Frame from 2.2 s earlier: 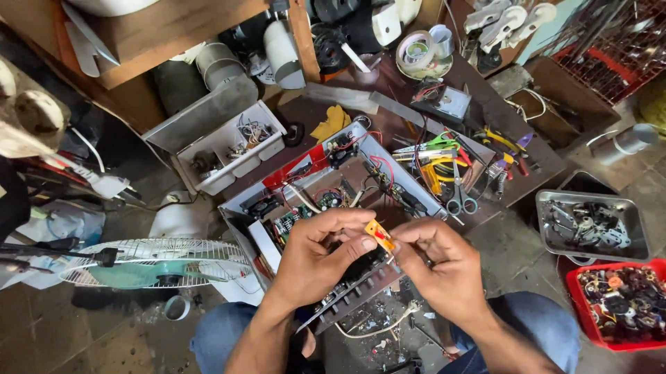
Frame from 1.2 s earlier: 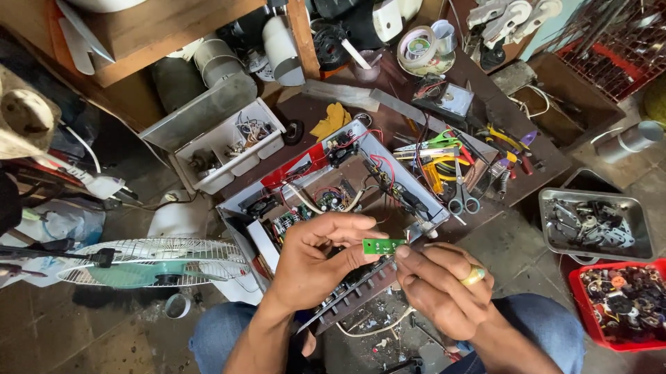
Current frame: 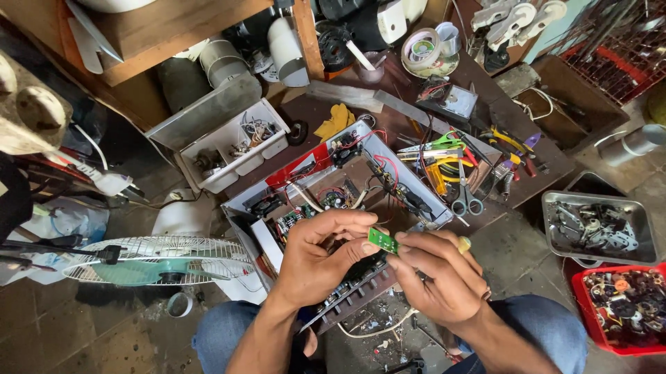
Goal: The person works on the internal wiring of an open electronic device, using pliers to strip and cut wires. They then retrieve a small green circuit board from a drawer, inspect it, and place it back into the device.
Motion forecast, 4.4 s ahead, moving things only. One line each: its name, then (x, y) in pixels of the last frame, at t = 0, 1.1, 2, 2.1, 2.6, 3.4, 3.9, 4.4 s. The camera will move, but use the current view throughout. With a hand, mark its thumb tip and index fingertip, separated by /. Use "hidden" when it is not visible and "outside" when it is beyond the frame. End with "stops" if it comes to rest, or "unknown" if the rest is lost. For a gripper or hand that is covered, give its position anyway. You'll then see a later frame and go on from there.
small green and orange circuit board: (383, 241) (383, 242) (383, 243) (382, 244) (382, 244) (380, 240) (386, 226) (380, 223)
left hand: (375, 249)/(374, 218) (382, 254)/(376, 232) (372, 239)/(377, 226) (370, 235)/(377, 225) (370, 236)/(379, 224) (369, 235)/(372, 211) (380, 242)/(379, 226) (374, 234)/(373, 219)
right hand: (389, 257)/(402, 251) (398, 251)/(400, 241) (389, 262)/(412, 258) (390, 264)/(411, 259) (389, 264)/(411, 259) (381, 274)/(408, 255) (410, 240)/(413, 224) (405, 246)/(411, 222)

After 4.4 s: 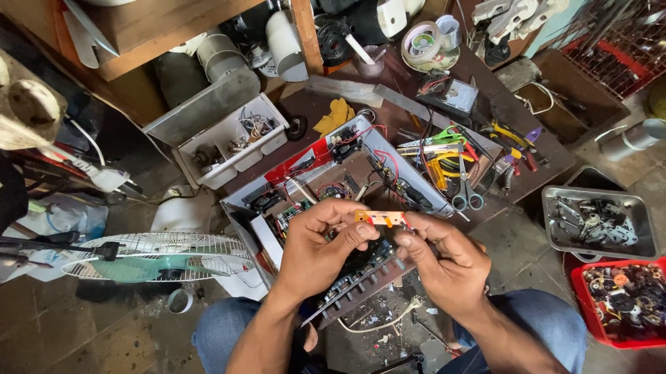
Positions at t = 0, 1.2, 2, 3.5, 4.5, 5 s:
small green and orange circuit board: (381, 218) (385, 231) (385, 228) (371, 223) (430, 266) (431, 209)
left hand: (374, 229)/(374, 214) (369, 223)/(372, 233) (363, 221)/(372, 231) (348, 214)/(373, 198) (426, 282)/(423, 244) (422, 222)/(433, 207)
right hand: (406, 241)/(412, 217) (416, 236)/(402, 237) (417, 229)/(405, 229) (381, 255)/(392, 245) (424, 289)/(433, 286) (451, 296)/(457, 287)

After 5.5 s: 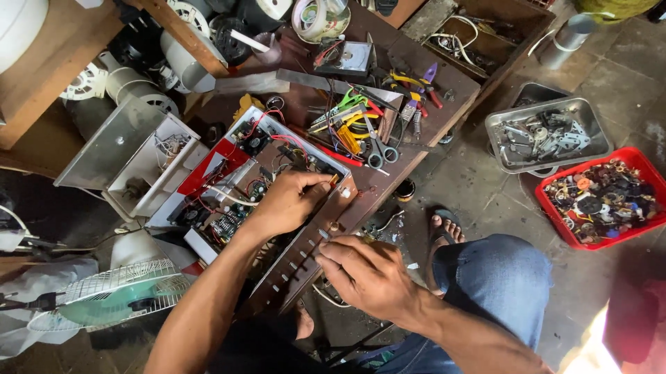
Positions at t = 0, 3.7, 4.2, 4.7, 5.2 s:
white compartment box with clear lid: (154, 162) (154, 162) (154, 162) (145, 161) (120, 139)
bunch of wired circuit boards: (171, 146) (171, 146) (171, 146) (171, 146) (153, 106)
left hand: (327, 187)/(336, 181) (143, 140)/(149, 151) (140, 163)/(118, 176) (128, 197)/(138, 203) (80, 187)/(104, 195)

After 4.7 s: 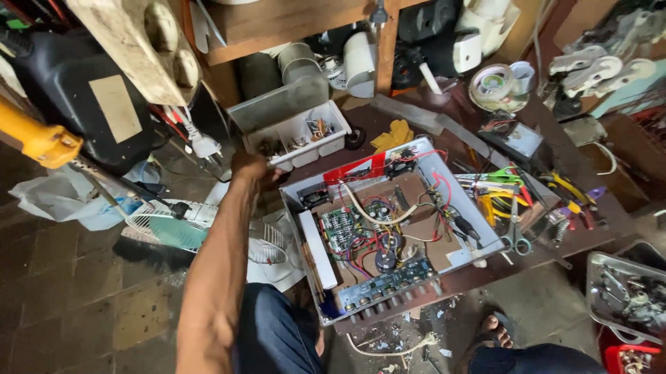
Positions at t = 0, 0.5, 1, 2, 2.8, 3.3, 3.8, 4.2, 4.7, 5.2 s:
white compartment box with clear lid: (298, 136) (334, 122) (398, 219) (332, 279) stops
bunch of wired circuit boards: (319, 128) (364, 106) (437, 236) (373, 302) (367, 305) (384, 301) (382, 303) (381, 315) (415, 315) (437, 332)
left hand: (267, 158)/(266, 166) (278, 143)/(284, 157) (328, 205)/(333, 219) (271, 252)/(267, 266) (266, 260)/(275, 252) (268, 258)/(277, 251) (268, 258)/(277, 251) (267, 262)/(275, 261) (266, 264)/(273, 267) (267, 265)/(271, 271)

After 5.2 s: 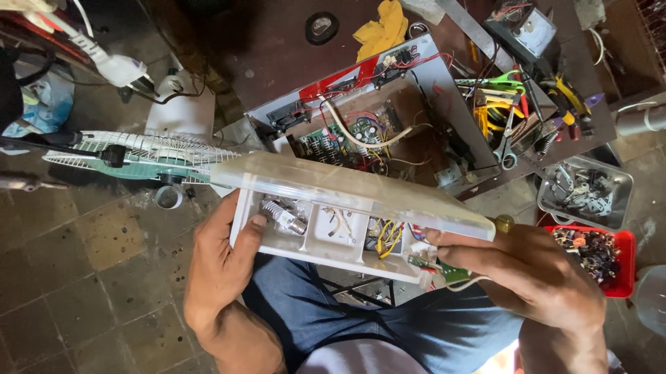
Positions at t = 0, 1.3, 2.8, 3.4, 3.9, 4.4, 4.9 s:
bunch of wired circuit boards: (439, 264) (461, 273) (455, 272) (408, 248) (383, 239) (389, 235) (392, 233)
left hand: (256, 219)/(261, 222) (257, 219)/(263, 220) (260, 218)/(264, 226) (263, 218)/(272, 215) (266, 220)/(273, 201) (264, 219)/(269, 190) (262, 222)/(267, 189)
right hand: (491, 254)/(448, 254) (495, 299)/(469, 276) (496, 271)/(468, 274) (458, 251)/(413, 247) (437, 236)/(388, 219) (428, 254)/(404, 257) (426, 251)/(427, 268)

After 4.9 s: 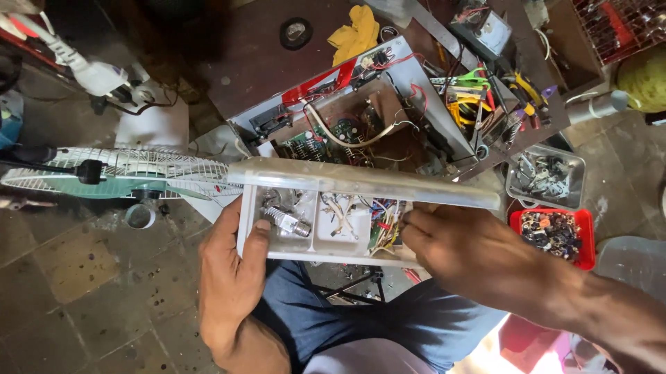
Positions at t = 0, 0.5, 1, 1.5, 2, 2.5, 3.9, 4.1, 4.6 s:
white compartment box with clear lid: (337, 219) (339, 217) (340, 216) (343, 217) (342, 216) (346, 214) outside (282, 1) (250, 0)
bunch of wired circuit boards: (387, 225) (387, 223) (388, 221) (387, 222) (386, 222) (394, 219) outside outside outside
tiny electronic component: hidden hidden hidden hidden hidden (430, 236) (585, 163) (574, 147) (561, 138)
left hand: (258, 227)/(258, 194) (259, 227)/(263, 205) (259, 228)/(265, 207) (261, 228)/(266, 203) (262, 229)/(263, 197) (263, 227)/(269, 205) outside (211, 12)/(209, 23) (220, 23)/(211, 39)
right hand: (422, 240)/(423, 255) (393, 293)/(404, 241) (403, 282)/(412, 254) (428, 243)/(418, 246) (422, 239)/(420, 245) (449, 243)/(441, 235) (602, 174)/(604, 165) (590, 157)/(592, 152) (575, 141)/(554, 137)

